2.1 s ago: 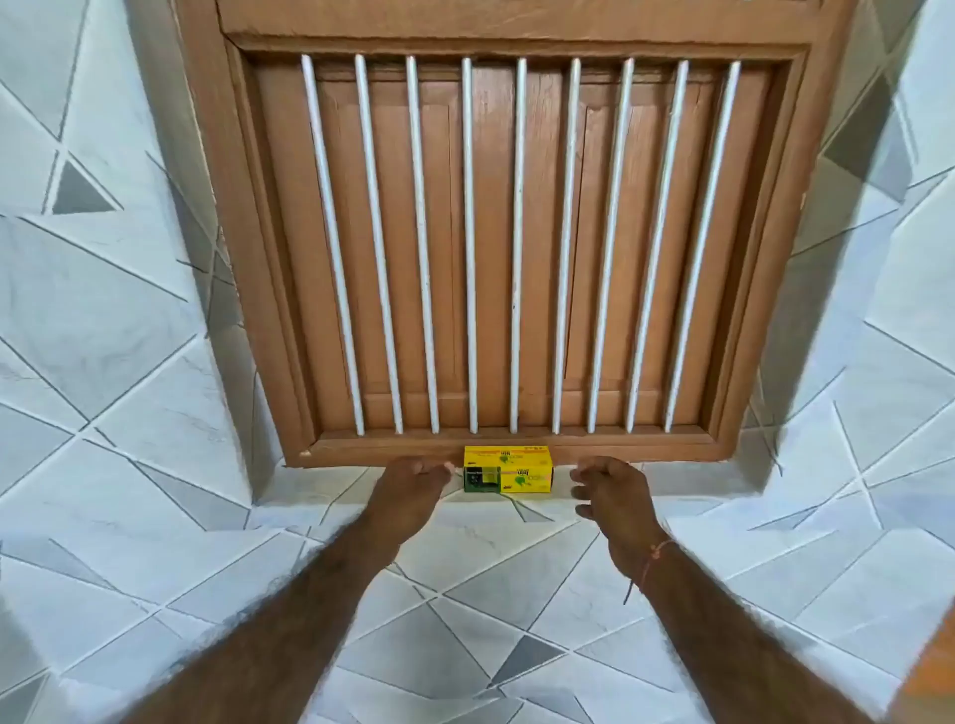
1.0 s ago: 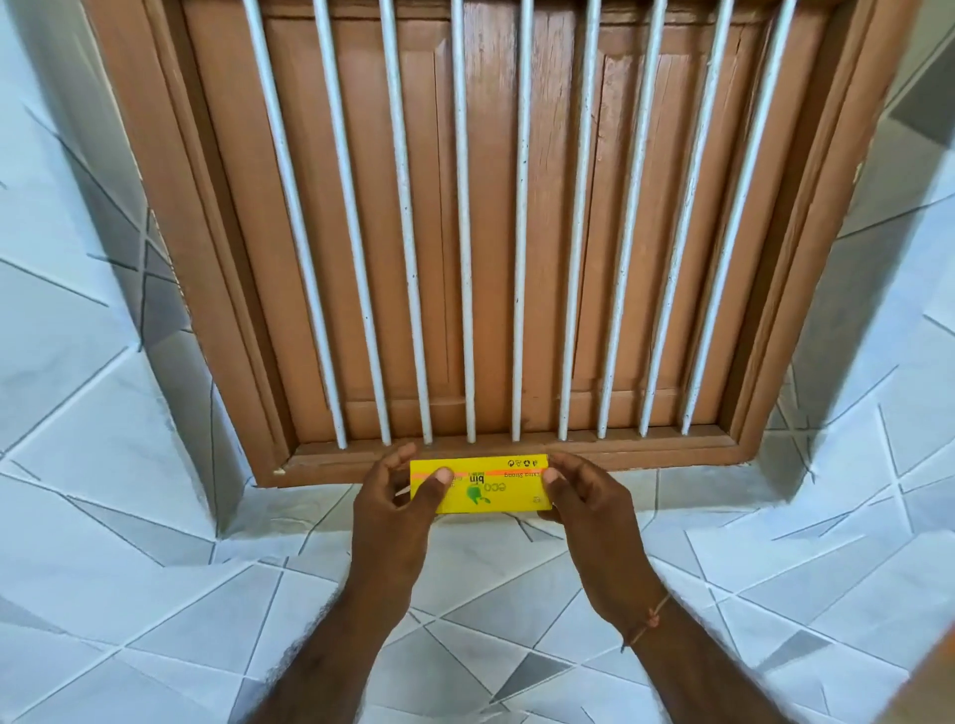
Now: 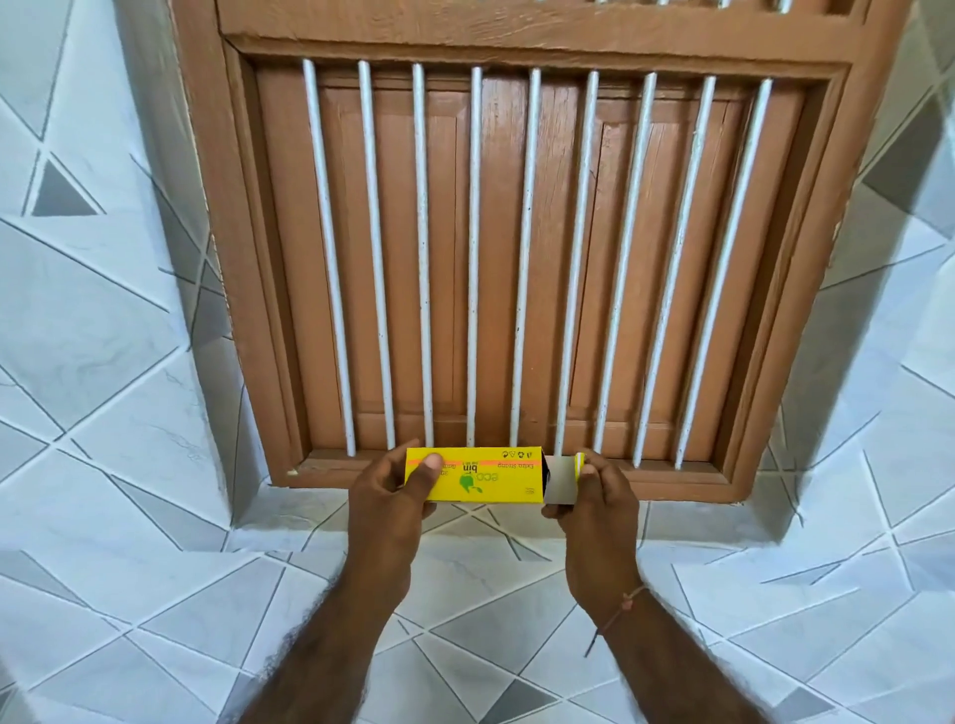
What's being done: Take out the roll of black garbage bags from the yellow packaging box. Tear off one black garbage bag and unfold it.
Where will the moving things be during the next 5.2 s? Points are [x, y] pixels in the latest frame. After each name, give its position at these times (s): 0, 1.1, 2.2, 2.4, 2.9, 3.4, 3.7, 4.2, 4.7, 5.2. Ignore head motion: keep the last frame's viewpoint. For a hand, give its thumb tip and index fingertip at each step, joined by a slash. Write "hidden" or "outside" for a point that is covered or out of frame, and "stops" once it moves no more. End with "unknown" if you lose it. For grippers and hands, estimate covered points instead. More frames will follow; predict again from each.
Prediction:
yellow cardboard box: [476, 475] [506, 464] [537, 461] [483, 430] [436, 497] [421, 508] stops
roll of black garbage bags: hidden hidden [549, 535] [555, 522] [585, 549] [525, 546] [477, 499] [505, 568] [563, 564] [579, 591]
single black garbage bag: hidden hidden hidden hidden hidden hidden hidden hidden [486, 535] [446, 524]
left hand: [432, 454]/[426, 441] [471, 430]/[449, 414] [552, 420]/[540, 371] [459, 378]/[447, 352] [407, 478]/[386, 482] [526, 579]/[520, 538] [488, 526]/[466, 486] [476, 556]/[470, 510] [454, 523]/[463, 526] [371, 505]/[364, 489]
right hand: [589, 466]/[573, 451] [575, 478]/[552, 480] [549, 509]/[515, 493] [571, 530]/[556, 513] [617, 549]/[604, 528] [546, 542]/[538, 507] [498, 526]/[501, 506] [492, 554]/[474, 546] [539, 541]/[523, 540] [567, 552]/[552, 547]

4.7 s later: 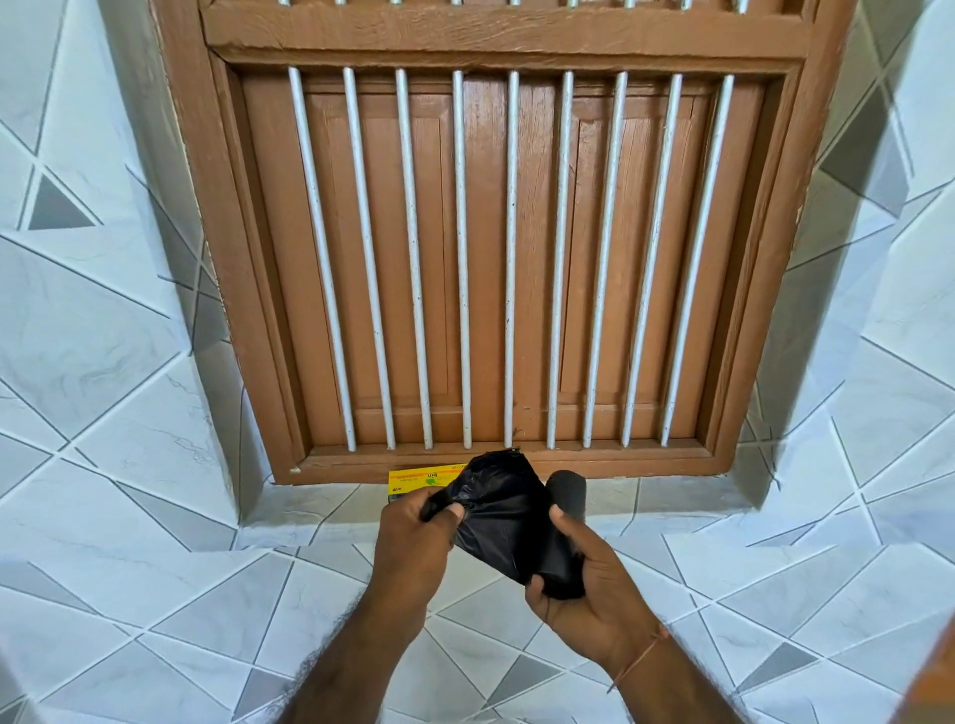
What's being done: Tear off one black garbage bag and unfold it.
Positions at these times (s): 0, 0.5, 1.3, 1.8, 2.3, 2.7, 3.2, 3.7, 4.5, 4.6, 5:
roll of black garbage bags: [563, 534] [578, 558] [558, 555] [575, 574] [584, 573] [597, 576] [578, 568] [584, 579] [577, 560] [575, 554] [554, 547]
single black garbage bag: [489, 512] [451, 505] [463, 628] [485, 595] [460, 580] [443, 586] [439, 648] [502, 614] [503, 603] [499, 608] [501, 616]
left hand: [459, 502]/[469, 504] [379, 491]/[370, 478] [466, 503]/[470, 482] [491, 527]/[484, 538] [439, 516]/[426, 530] [399, 522]/[387, 539] [448, 544]/[445, 517] [516, 523]/[509, 542] [523, 502]/[509, 534] [521, 495]/[507, 526] [503, 493]/[497, 522]
right hand: [540, 514]/[524, 517] [566, 523]/[551, 521] [530, 562]/[502, 522] [538, 560]/[526, 549] [549, 553]/[549, 549] [567, 553]/[556, 536] [548, 553]/[522, 520] [562, 546]/[523, 529] [544, 502]/[533, 495] [546, 492]/[533, 488] [528, 484]/[518, 486]

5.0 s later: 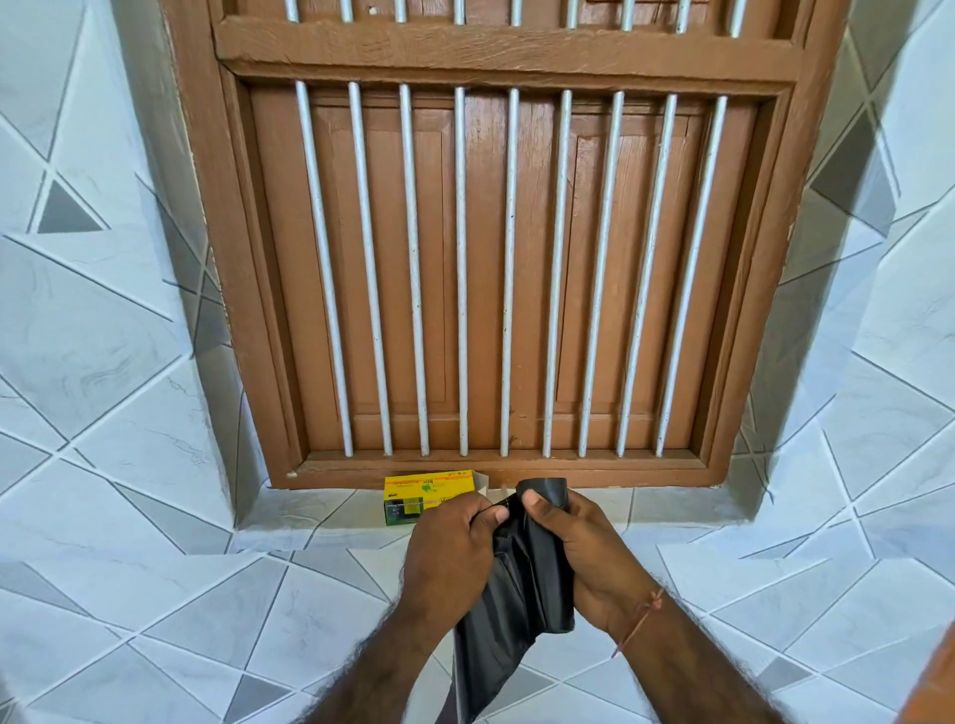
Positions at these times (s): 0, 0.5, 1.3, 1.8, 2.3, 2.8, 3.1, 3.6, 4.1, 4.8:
yellow cardboard box: [428, 493] [428, 493] [428, 486] [477, 474] [440, 465] [428, 478] [454, 466] [469, 459] [461, 452] [457, 446]
roll of black garbage bags: [548, 554] [640, 512] [568, 515] [541, 437] [496, 400] [483, 437] [506, 430] [507, 424] [485, 441] [458, 444]
single black garbage bag: [494, 622] [343, 652] [426, 579] [436, 559] [424, 542] [402, 560] [429, 543] [439, 545] [436, 532] [433, 530]
left hand: [498, 500]/[491, 528] [344, 532]/[337, 564] [456, 518]/[469, 475] [476, 506]/[486, 463] [466, 499]/[450, 434] [462, 507]/[446, 436] [484, 489]/[470, 422] [496, 477]/[482, 412] [489, 465]/[475, 405] [481, 476]/[469, 421]
right hand: [522, 491]/[512, 493] [636, 461]/[631, 462] [558, 473]/[574, 469] [537, 404]/[546, 399] [489, 360]/[516, 371] [464, 403]/[504, 396] [491, 405]/[520, 390] [489, 406]/[509, 393] [459, 439]/[471, 435] [476, 423]/[477, 419]

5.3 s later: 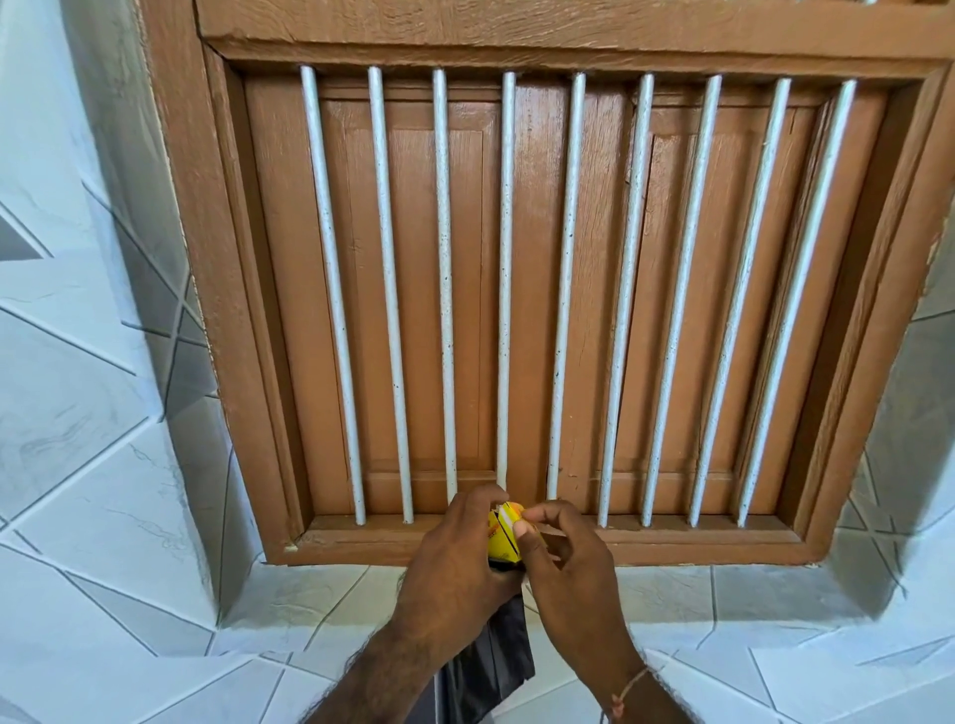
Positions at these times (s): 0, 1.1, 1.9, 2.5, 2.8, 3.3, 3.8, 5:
yellow cardboard box: [504, 536] [510, 532] [519, 540] [528, 534] [526, 529] [518, 531] [539, 533] [535, 534]
single black garbage bag: [483, 663] [486, 662] [462, 669] [442, 678] [446, 679] [440, 683] [451, 682] [445, 695]
left hand: [542, 566]/[516, 497] [550, 562]/[524, 489] [509, 577]/[481, 507] [478, 543]/[475, 521] [477, 538]/[471, 506] [474, 541]/[470, 507] [496, 549]/[489, 517] [490, 551]/[492, 519]
right hand: [515, 522]/[517, 517] [527, 514]/[527, 504] [570, 504]/[569, 492] [588, 515]/[583, 516] [588, 520]/[583, 518] [581, 530]/[574, 524] [591, 506]/[591, 516] [591, 526]/[590, 501]

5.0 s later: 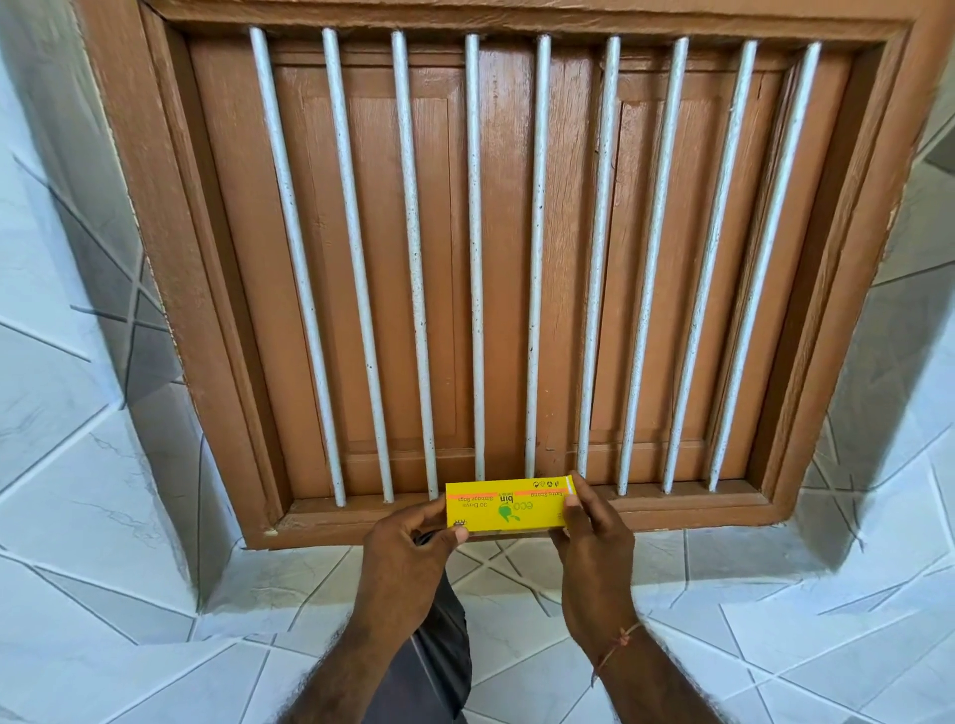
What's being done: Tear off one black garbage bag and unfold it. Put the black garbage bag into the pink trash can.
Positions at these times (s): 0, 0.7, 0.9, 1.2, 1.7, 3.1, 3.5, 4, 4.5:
yellow cardboard box: [510, 506] [511, 503] [505, 509] [494, 522] [502, 515] [521, 546] [528, 554] stops
single black garbage bag: [425, 664] [439, 651] [442, 655] [419, 660] [434, 651] [434, 688] [448, 627] outside outside
left hand: [467, 525]/[468, 494] [468, 523]/[463, 492] [465, 525]/[466, 496] [449, 536]/[447, 505] [471, 545]/[457, 503] [466, 543]/[480, 531] [404, 476]/[419, 454] outside unknown
right hand: [567, 496]/[565, 473] [563, 494]/[565, 483] [556, 504]/[556, 493] [558, 504]/[555, 483] [573, 486]/[563, 490] [555, 543]/[575, 523] outside/[410, 674] outside outside

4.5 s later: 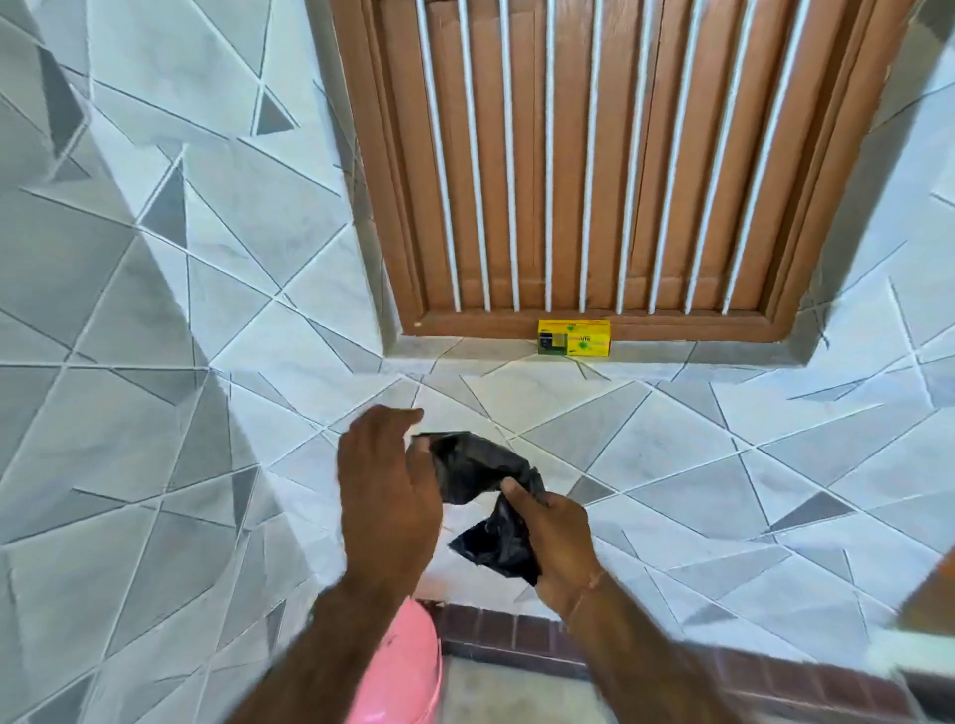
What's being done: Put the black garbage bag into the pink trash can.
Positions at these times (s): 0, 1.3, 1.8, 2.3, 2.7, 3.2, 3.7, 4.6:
single black garbage bag: [488, 500] outside outside outside outside outside outside outside
left hand: [425, 441]/[427, 413] outside outside outside outside outside outside outside
right hand: [499, 486]/[503, 505] outside outside [483, 714]/[453, 704] [531, 717]/[506, 701] outside/[190, 702] [397, 654]/[357, 649] [437, 690]/[442, 661]

